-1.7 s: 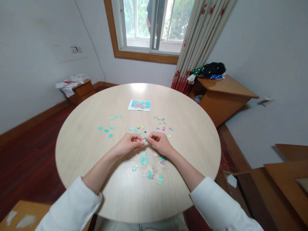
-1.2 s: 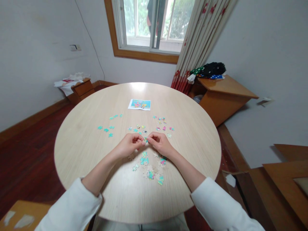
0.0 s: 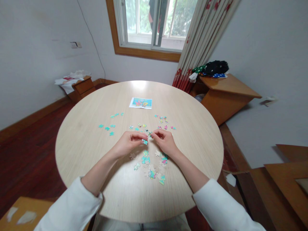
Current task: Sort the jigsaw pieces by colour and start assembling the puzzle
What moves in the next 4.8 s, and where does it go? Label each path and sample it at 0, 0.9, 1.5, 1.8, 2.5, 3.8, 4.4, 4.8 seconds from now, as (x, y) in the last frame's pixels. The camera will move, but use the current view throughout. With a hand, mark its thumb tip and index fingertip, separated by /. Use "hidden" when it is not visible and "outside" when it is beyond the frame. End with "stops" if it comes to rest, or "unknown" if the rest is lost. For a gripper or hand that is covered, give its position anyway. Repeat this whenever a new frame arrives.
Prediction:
green and dark patterned jigsaw piece: (150, 134) (163, 122) (149, 124) stops
teal patterned jigsaw piece: (145, 142) (132, 136) stops
blue and pink jigsaw piece: hidden (131, 125) (130, 127) (132, 128) (136, 130) (124, 123) hidden hidden
turquoise jigsaw piece with pale back: hidden (158, 153) (158, 153) (158, 153) (158, 153) (157, 154) (142, 134) (139, 132)
left hand: (144, 142)/(148, 141) (133, 125)/(131, 127) (131, 125)/(130, 124) (133, 128)/(130, 123) (140, 132)/(135, 126) (126, 123)/(125, 123) (140, 130)/(139, 138) (139, 131)/(137, 135)
right hand: (151, 134)/(151, 137) (164, 126)/(161, 123) (149, 125)/(148, 125) (148, 122)/(147, 121) (134, 131)/(134, 135) (159, 158)/(162, 150) (142, 135)/(140, 136) (141, 131)/(133, 130)

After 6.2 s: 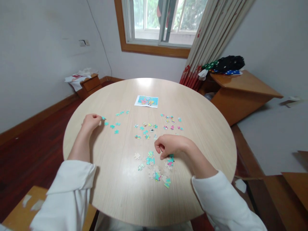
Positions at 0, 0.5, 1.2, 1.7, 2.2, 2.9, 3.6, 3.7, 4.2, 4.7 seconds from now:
green and turquoise jigsaw piece: (151, 154) (150, 154) (144, 136) (143, 132) (130, 121) (119, 110) stops
pale multicoloured jigsaw piece: hidden hidden hidden (144, 160) (144, 160) (144, 160) (148, 129) stops
right hand: (164, 158)/(163, 155) (153, 156)/(150, 154) (145, 137)/(144, 136) (142, 132)/(143, 131) (144, 131)/(141, 128) (146, 163)/(144, 157) (147, 129)/(149, 132) (148, 128)/(150, 132) (153, 124)/(149, 125) (149, 126)/(146, 126)

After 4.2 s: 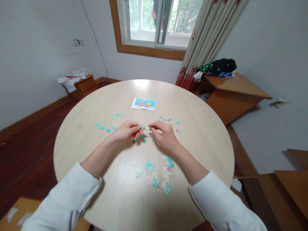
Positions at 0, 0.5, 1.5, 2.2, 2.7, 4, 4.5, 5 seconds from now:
pale multicoloured jigsaw piece: (144, 129) (145, 131) (161, 124) (174, 117) stops
light green jigsaw piece: (164, 158) (164, 158) (164, 158) (164, 158) (164, 158) (159, 154) (149, 145) hidden
left hand: (144, 127)/(142, 134) (145, 128)/(141, 133) (134, 117)/(134, 122) (135, 118)/(135, 123) (136, 118)/(135, 124) (148, 137)/(145, 139) (150, 143)/(146, 145) (142, 134)/(136, 138)
right hand: (151, 128)/(147, 129) (147, 130)/(144, 130) (161, 124)/(161, 124) (176, 117)/(174, 116) (174, 116)/(175, 118) (164, 155)/(163, 154) (157, 153)/(157, 153) (148, 149)/(147, 151)

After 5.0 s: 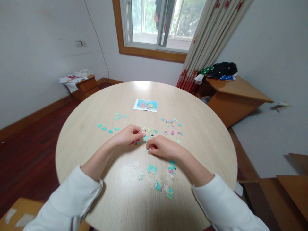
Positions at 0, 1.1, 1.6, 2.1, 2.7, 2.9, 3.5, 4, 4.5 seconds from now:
green and turquoise jigsaw piece: (118, 114) (118, 114) (118, 114) (118, 114) (118, 114) (118, 114) (117, 114) (118, 115) (163, 123)
light green jigsaw piece: hidden (148, 157) (138, 133) (105, 117) hidden hidden hidden hidden (105, 116)
left hand: (145, 136)/(138, 140) (149, 161)/(145, 159) (140, 133)/(137, 137) (104, 114)/(104, 117) (105, 113)/(103, 116) (113, 112)/(114, 112) (116, 115)/(117, 115) (118, 116)/(117, 115) (160, 124)/(160, 123)
right hand: (151, 152)/(149, 153) (149, 158)/(152, 159) (148, 143)/(147, 144) (146, 170)/(142, 162) (144, 164)/(143, 165) (144, 163)/(145, 165) stops

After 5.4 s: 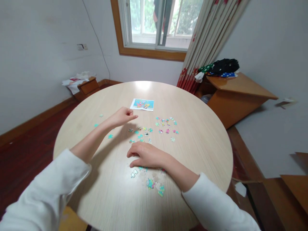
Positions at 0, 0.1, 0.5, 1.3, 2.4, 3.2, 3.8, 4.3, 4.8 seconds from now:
turquoise jigsaw piece with pale back: (129, 163) (129, 163) (133, 141) (132, 131) (118, 119) hidden hidden hidden hidden
small aqua green jigsaw piece: hidden hidden (110, 119) (110, 119) (110, 119) (110, 119) (111, 118) (120, 108) (128, 111)
left hand: (138, 117)/(128, 118) (137, 123)/(126, 125) (134, 135)/(128, 147) (132, 130)/(130, 138) (121, 119)/(115, 120) (120, 114)/(118, 115) (112, 121)/(113, 120) (124, 110)/(120, 108) (129, 112)/(125, 110)
right hand: (129, 166)/(128, 160) (128, 167)/(128, 162) (136, 142)/(134, 144) (143, 134)/(135, 130) (139, 137)/(132, 134) (138, 139)/(131, 135) (137, 140)/(129, 137) (136, 141)/(128, 138) (138, 139)/(131, 138)

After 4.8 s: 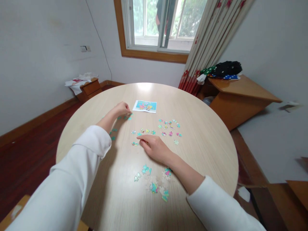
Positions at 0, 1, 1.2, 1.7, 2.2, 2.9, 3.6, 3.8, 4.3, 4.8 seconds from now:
mint and white jigsaw piece: (137, 176) (138, 176) (137, 177) (111, 127) (97, 120) stops
plain turquoise jigsaw piece: (145, 168) (145, 168) (148, 170) (145, 167) (144, 167) (140, 147) (137, 140) (114, 124) (101, 137) (103, 136)
left hand: (132, 114)/(128, 112) (138, 181)/(139, 178) (136, 182)/(138, 180) (114, 125)/(111, 124) (99, 118)/(96, 118) (118, 123)/(115, 129) (137, 142)/(132, 148) (114, 125)/(110, 130) (103, 138)/(94, 139) (105, 131)/(105, 128)
right hand: (142, 142)/(134, 140) (149, 175)/(145, 171) (150, 174)/(148, 171) (148, 170)/(144, 171) (146, 169)/(144, 170) (140, 145)/(141, 145) (138, 140)/(140, 143) (138, 140)/(140, 143) (137, 144)/(140, 146) (137, 145)/(140, 147)

